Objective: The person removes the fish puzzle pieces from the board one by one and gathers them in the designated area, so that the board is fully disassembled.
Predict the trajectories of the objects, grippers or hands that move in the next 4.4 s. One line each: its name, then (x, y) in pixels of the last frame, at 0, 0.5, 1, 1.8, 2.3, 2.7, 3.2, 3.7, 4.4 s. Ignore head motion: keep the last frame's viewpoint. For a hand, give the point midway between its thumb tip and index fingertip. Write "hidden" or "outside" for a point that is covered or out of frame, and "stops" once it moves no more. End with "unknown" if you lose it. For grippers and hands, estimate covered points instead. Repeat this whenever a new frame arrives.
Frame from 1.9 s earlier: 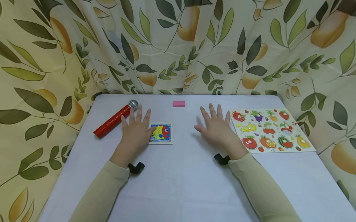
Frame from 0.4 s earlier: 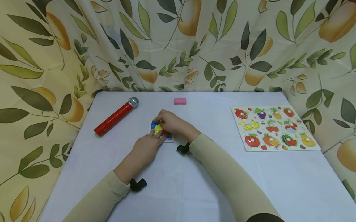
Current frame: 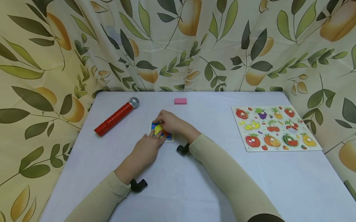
blue and yellow corner puzzle piece: (155, 125) (155, 124) (155, 124) (154, 125) (165, 119) (180, 117) (182, 118) (182, 118) hidden
right hand: (164, 123) (163, 124) (163, 123) (160, 122) (172, 115) (186, 114) (187, 115) (187, 115) (180, 114)

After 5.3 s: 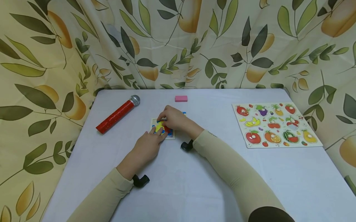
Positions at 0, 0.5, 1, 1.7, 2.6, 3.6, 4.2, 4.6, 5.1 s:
blue, yellow and red edge puzzle piece: (161, 122) (161, 121) (161, 121) (161, 117) (195, 114) (197, 114) stops
right hand: (167, 123) (167, 121) (167, 121) (168, 115) (202, 112) (203, 113) (203, 113) (199, 111) (182, 118)

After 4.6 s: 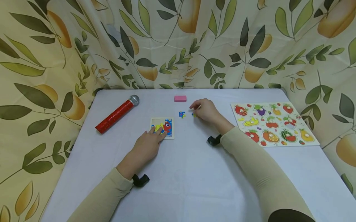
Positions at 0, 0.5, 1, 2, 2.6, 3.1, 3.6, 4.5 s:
blue and red corner puzzle piece: (169, 121) (169, 121) (168, 122) (168, 121) (168, 120) (167, 121) (168, 119) (208, 114)
left hand: (170, 137) (170, 137) (172, 136) (178, 140) stops
right hand: (198, 110) (181, 117) (173, 122) (174, 124) (174, 121) (172, 120) (174, 119) (214, 112)

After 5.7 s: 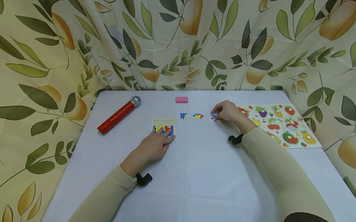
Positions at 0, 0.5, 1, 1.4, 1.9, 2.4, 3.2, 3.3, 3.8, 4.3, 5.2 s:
striped fish-tail puzzle piece: (155, 129) (155, 129) (155, 129) (155, 129) (155, 129) (155, 129) (156, 129) (156, 129) (156, 129) (155, 128) (167, 121)
right hand: (220, 116) (220, 115) (220, 114) (214, 111) (189, 115) (164, 122) (163, 127) (163, 127) (162, 127) (162, 126) (173, 120)

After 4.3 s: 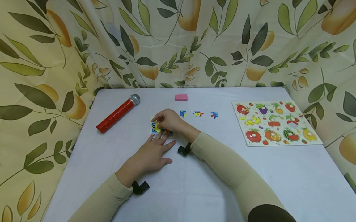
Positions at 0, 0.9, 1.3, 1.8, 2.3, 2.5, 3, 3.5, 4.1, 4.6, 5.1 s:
striped fish-tail puzzle piece: (155, 126) (166, 119) (180, 119) (184, 121) (183, 122) (183, 122) (183, 123) (183, 123) (183, 123) (182, 123) hidden
right hand: (161, 124) (173, 118) (186, 117) (191, 119) (189, 121) (189, 121) (190, 121) (190, 121) (189, 121) (184, 116) (169, 121)

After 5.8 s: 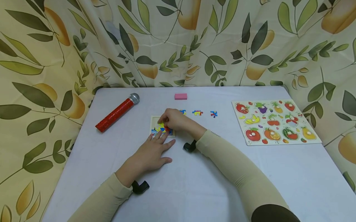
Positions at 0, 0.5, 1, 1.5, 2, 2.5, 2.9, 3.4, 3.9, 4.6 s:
yellow fish-body puzzle piece: (161, 126) (162, 126) (162, 124) (161, 125) (163, 124) (164, 124) (165, 121) (185, 118) (198, 121) (198, 122)
right hand: (168, 124) (168, 125) (167, 124) (167, 123) (168, 121) (170, 120) (172, 119) (191, 116) (205, 117) (204, 119)

